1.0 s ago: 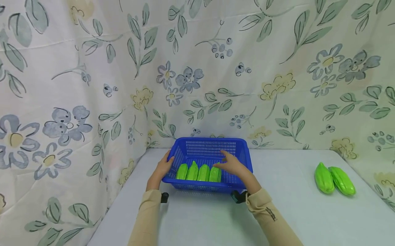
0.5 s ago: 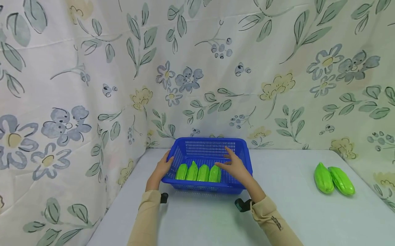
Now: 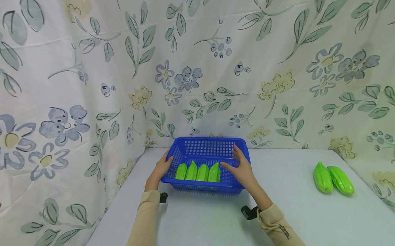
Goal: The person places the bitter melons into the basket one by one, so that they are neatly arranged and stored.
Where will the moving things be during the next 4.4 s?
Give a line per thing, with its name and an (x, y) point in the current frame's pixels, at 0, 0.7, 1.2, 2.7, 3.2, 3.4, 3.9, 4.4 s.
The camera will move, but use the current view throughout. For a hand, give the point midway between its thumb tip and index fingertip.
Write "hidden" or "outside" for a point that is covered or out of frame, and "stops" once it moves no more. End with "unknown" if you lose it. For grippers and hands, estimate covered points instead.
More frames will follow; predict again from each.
right hand: (229, 154) (246, 154) (265, 155) (319, 164) (321, 166) (322, 167) stops

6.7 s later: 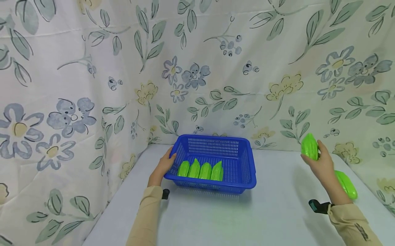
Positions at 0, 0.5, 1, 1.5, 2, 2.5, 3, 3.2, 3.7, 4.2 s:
green bitter melon: (310, 148) (301, 139) (291, 133) (278, 129) (264, 126) (250, 126) (240, 128) (236, 129) (228, 135) (225, 143)
right hand: (314, 148) (305, 139) (295, 133) (280, 129) (267, 126) (252, 126) (241, 127) (237, 127) (228, 133) (224, 140)

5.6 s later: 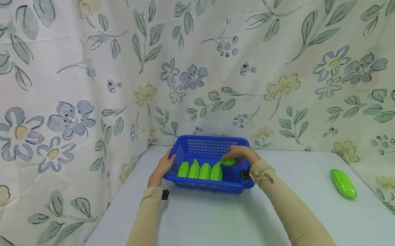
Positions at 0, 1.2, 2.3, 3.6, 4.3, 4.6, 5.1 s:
green bitter melon: (228, 161) (228, 172) stops
right hand: (224, 159) (225, 162) (228, 163) (228, 158) (254, 138) (273, 143) (304, 155)

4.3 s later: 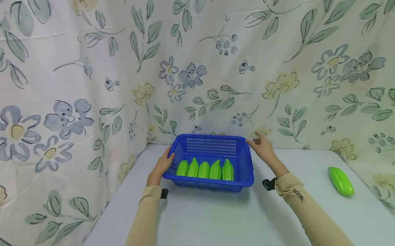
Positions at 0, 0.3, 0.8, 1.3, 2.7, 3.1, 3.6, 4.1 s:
green bitter melon: (341, 181) (341, 181) (341, 181) hidden (337, 177) (336, 177) (325, 168) (302, 158)
right hand: (253, 136) (272, 141) (302, 153) (330, 162) (344, 179) (343, 179) (331, 170) (307, 159)

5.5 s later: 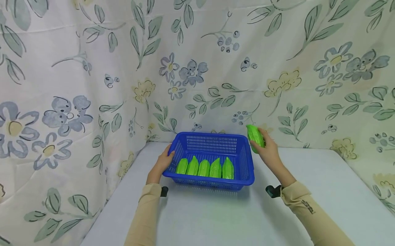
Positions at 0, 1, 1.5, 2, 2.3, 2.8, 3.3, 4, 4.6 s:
green bitter melon: (256, 138) (242, 144) (239, 147) (237, 149) (236, 150) (235, 152) (235, 155) (237, 162) (237, 171)
right hand: (257, 134) (243, 140) (239, 144) (237, 146) (236, 148) (235, 150) (234, 152) (233, 159) (232, 159)

